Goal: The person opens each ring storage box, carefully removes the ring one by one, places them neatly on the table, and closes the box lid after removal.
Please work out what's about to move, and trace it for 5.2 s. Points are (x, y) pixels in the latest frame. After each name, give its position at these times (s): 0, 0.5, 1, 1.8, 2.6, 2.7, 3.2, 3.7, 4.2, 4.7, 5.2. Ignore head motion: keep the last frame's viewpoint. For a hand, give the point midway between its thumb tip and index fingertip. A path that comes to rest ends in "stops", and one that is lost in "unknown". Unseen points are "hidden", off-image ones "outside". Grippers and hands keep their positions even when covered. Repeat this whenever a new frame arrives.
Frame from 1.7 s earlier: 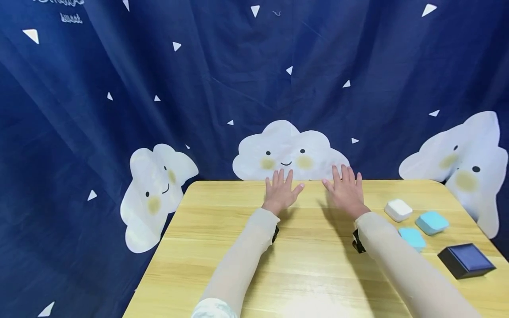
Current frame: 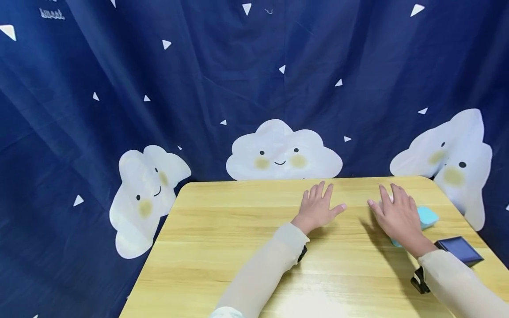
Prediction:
turquoise ring box: (398, 241) (398, 241) (398, 241) (398, 241) (408, 233) (407, 233) (400, 233) (396, 236) (387, 235) (373, 234) (358, 231)
left hand: (339, 194) (357, 205) (378, 216) (399, 229) (404, 233) (403, 234) (396, 234) (390, 235) (382, 234) (370, 233) (358, 230)
right hand: (377, 194) (390, 203) (403, 213) (415, 224) (412, 239) (412, 240) (406, 241) (396, 240) (388, 239) (375, 236) (362, 234)

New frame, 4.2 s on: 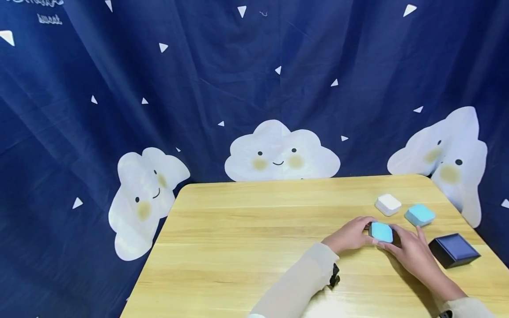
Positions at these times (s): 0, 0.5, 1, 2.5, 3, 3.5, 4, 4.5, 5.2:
turquoise ring box: (381, 232) (369, 231) (356, 228) (316, 224) (302, 223) (289, 223) (274, 222) (263, 222) (247, 224)
left hand: (379, 232) (368, 232) (356, 229) (315, 226) (301, 225) (287, 224) (272, 224) (261, 224) (245, 224)
right hand: (385, 237) (373, 235) (360, 232) (319, 226) (304, 225) (291, 226) (276, 226) (264, 227) (248, 229)

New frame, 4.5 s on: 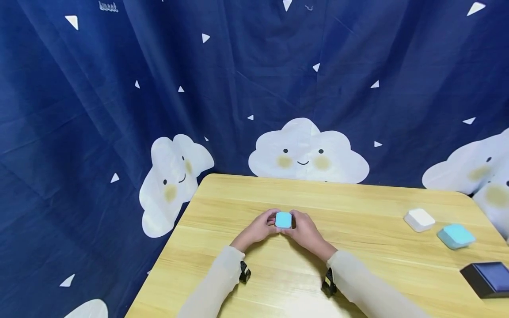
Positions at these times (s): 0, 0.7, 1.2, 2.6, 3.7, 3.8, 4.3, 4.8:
turquoise ring box: (283, 220) (267, 219) (259, 219) stops
left hand: (280, 222) (265, 220) (257, 220) stops
right hand: (283, 225) (268, 225) (259, 224) (257, 221) (258, 217) (258, 217) (258, 213) (260, 208)

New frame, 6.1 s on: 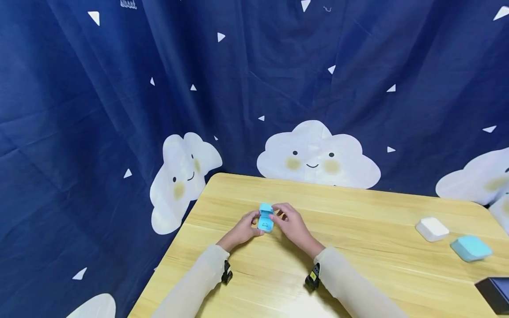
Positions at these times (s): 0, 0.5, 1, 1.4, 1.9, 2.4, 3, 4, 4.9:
small silver ring: (265, 225) (265, 225) (265, 225) (266, 225) (266, 225) (266, 225) (267, 222) (266, 230) (260, 245)
right hand: (269, 213) (265, 225) (264, 227) (264, 227) (264, 226) (265, 224) (266, 223) (266, 229) (260, 245)

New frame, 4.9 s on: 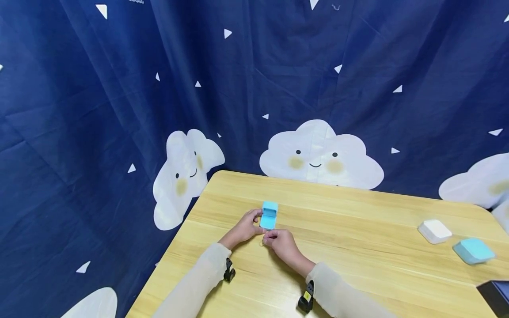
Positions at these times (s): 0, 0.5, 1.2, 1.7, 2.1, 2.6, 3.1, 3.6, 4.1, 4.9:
right hand: (262, 243) (261, 245) (262, 245) (262, 243) (268, 233) (274, 215) (276, 205) (276, 205) (273, 207) (272, 209)

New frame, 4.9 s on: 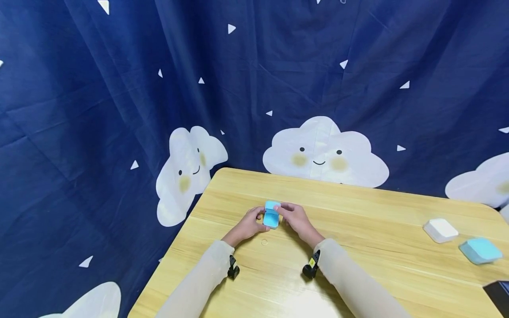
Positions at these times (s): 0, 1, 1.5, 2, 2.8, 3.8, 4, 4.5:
left hand: (268, 219) (268, 219) (268, 220) (268, 220) (267, 220) (269, 215) (270, 213) (277, 211)
right hand: (275, 206) (274, 211) (274, 217) (273, 220) (273, 220) (273, 217) (276, 216) (288, 215)

